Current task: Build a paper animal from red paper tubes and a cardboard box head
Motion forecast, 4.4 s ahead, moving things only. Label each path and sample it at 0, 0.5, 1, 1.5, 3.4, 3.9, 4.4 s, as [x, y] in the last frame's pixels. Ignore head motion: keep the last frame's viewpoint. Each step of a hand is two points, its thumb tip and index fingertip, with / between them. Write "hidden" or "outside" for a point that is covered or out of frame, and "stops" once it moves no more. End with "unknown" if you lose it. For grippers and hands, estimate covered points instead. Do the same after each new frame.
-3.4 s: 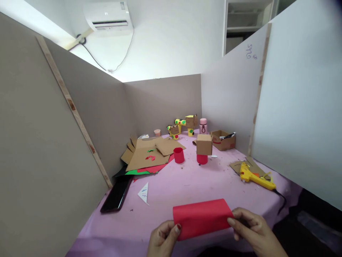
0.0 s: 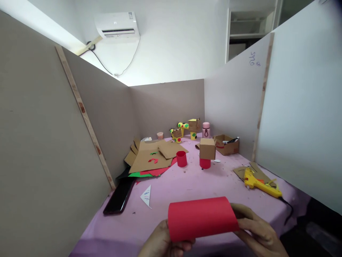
long red paper tube: [202, 218] [211, 231] [212, 231] [201, 195] [184, 147] stops
left hand: [189, 229]/[192, 230] [192, 237]/[195, 235] [203, 228]/[207, 226] [188, 196]/[189, 196] [175, 148]/[176, 148] [177, 145]/[178, 144] [179, 145]/[181, 145]
right hand: [235, 227]/[228, 226] [227, 232]/[216, 223] [232, 237]/[220, 235] [219, 202]/[212, 201] unknown

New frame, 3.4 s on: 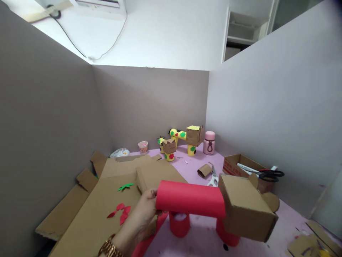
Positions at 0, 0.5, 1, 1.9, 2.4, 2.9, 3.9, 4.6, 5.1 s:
long red paper tube: [190, 199] [188, 201] [192, 196] [194, 199] [195, 200] [196, 201] [193, 198] [195, 200] [197, 202]
left hand: [171, 202]/[172, 202] [176, 195]/[176, 189] [179, 190]/[182, 185] [181, 193]/[184, 191] [184, 198]/[185, 195] [181, 194]/[186, 194] [182, 195]/[182, 194] [182, 197]/[185, 191] [183, 197]/[187, 196]

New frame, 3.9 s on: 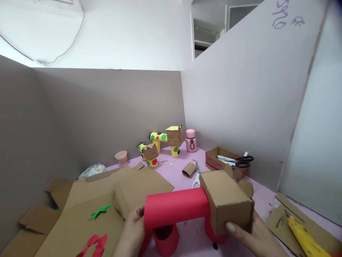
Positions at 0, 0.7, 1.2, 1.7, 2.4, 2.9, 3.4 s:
long red paper tube: [177, 208] [179, 210] [181, 211] [181, 212] [183, 210] [182, 209] [169, 195]
left hand: [164, 209]/[165, 207] [164, 211]/[167, 203] [165, 210]/[170, 208] [163, 208]/[170, 207] [164, 214]/[169, 208] [165, 216]/[169, 206] [157, 210]/[159, 194]
right hand: [226, 218]/[225, 189] [230, 219]/[227, 196] [233, 221]/[230, 194] [231, 222]/[234, 192] [232, 218]/[234, 191] [231, 220]/[236, 190] [246, 219]/[238, 188]

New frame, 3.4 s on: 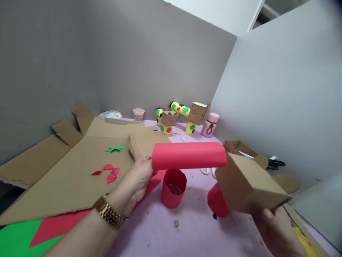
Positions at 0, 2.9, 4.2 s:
long red paper tube: [189, 156] [176, 138] [159, 128]
cardboard box head with ears: [251, 184] outside outside
short red paper tube: [219, 201] [219, 201] [167, 176]
left hand: [175, 163]/[177, 151] [155, 152]/[156, 139] [144, 141]/[141, 129]
right hand: [262, 207]/[254, 180] [243, 217]/[228, 204] [185, 189]/[174, 194]

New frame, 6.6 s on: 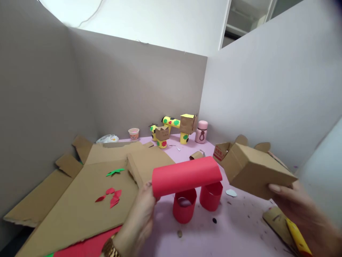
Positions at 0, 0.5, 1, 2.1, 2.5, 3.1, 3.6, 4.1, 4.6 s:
long red paper tube: [187, 176] [159, 156] [162, 156] [166, 157] [165, 158] [185, 176] [179, 174] [185, 180] [183, 179]
cardboard box head with ears: [256, 170] [225, 238] hidden outside outside [267, 179] [228, 178] [229, 177] [230, 174]
left hand: [172, 181]/[171, 172] [156, 170]/[154, 161] [153, 174]/[148, 161] [156, 173]/[155, 166] [157, 174]/[153, 167] [170, 179]/[171, 171] [167, 179]/[168, 169] [170, 181]/[170, 174] [172, 183]/[173, 179]
right hand: [267, 178]/[258, 157] [236, 252]/[229, 195] [213, 223]/[199, 199] unknown

